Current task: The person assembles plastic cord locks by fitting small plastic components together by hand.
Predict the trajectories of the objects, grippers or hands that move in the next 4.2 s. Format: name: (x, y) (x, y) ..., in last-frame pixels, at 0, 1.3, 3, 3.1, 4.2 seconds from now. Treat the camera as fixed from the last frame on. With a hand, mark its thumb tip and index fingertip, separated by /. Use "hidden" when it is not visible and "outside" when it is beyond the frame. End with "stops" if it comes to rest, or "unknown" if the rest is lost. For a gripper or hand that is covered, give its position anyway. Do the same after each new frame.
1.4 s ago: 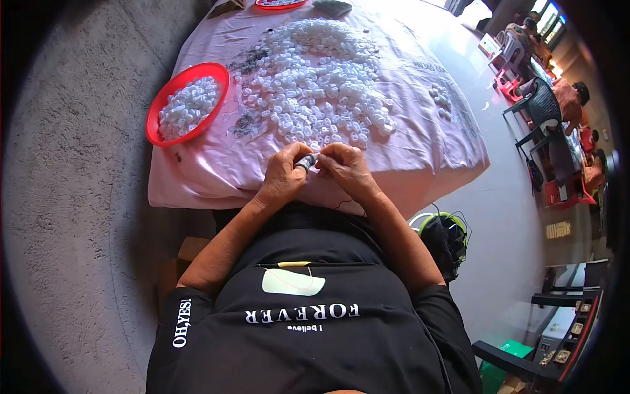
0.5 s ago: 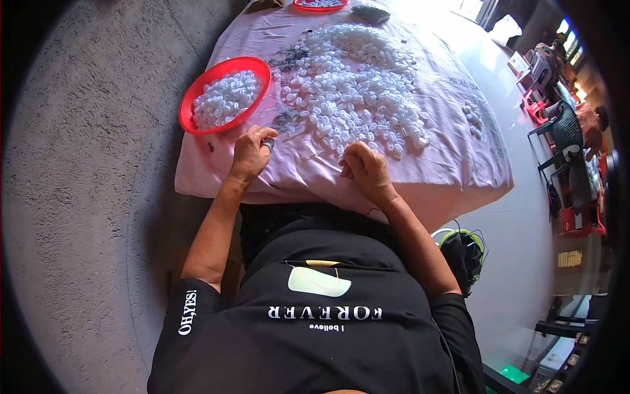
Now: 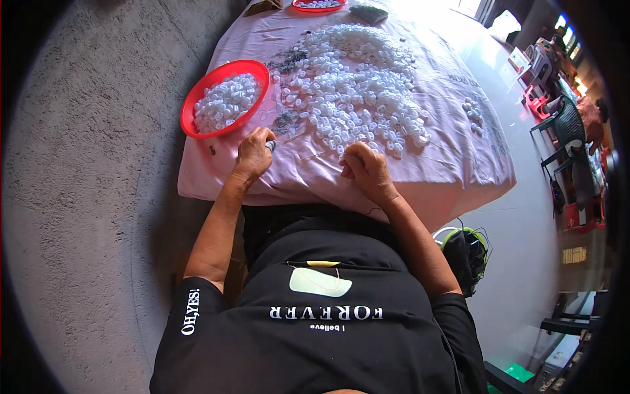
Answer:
left hand: (265, 144)/(270, 138) (304, 164)/(316, 154) (318, 154)/(320, 151) stops
right hand: (347, 156)/(346, 158) (335, 156)/(332, 157) stops

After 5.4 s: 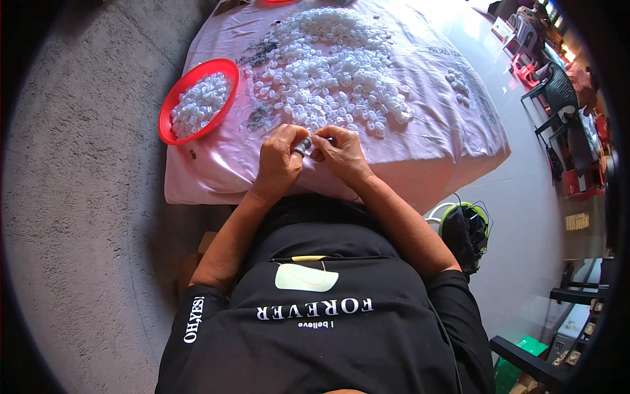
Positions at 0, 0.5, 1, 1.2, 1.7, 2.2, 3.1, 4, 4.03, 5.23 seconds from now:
left hand: (291, 150)/(304, 133) (297, 140)/(302, 135) (303, 140)/(309, 138) (302, 141)/(309, 138) (304, 143)/(309, 143) (253, 142)/(253, 138) (253, 133)/(259, 125) (285, 145)/(297, 135) (287, 147)/(300, 137) (295, 143)/(302, 136)

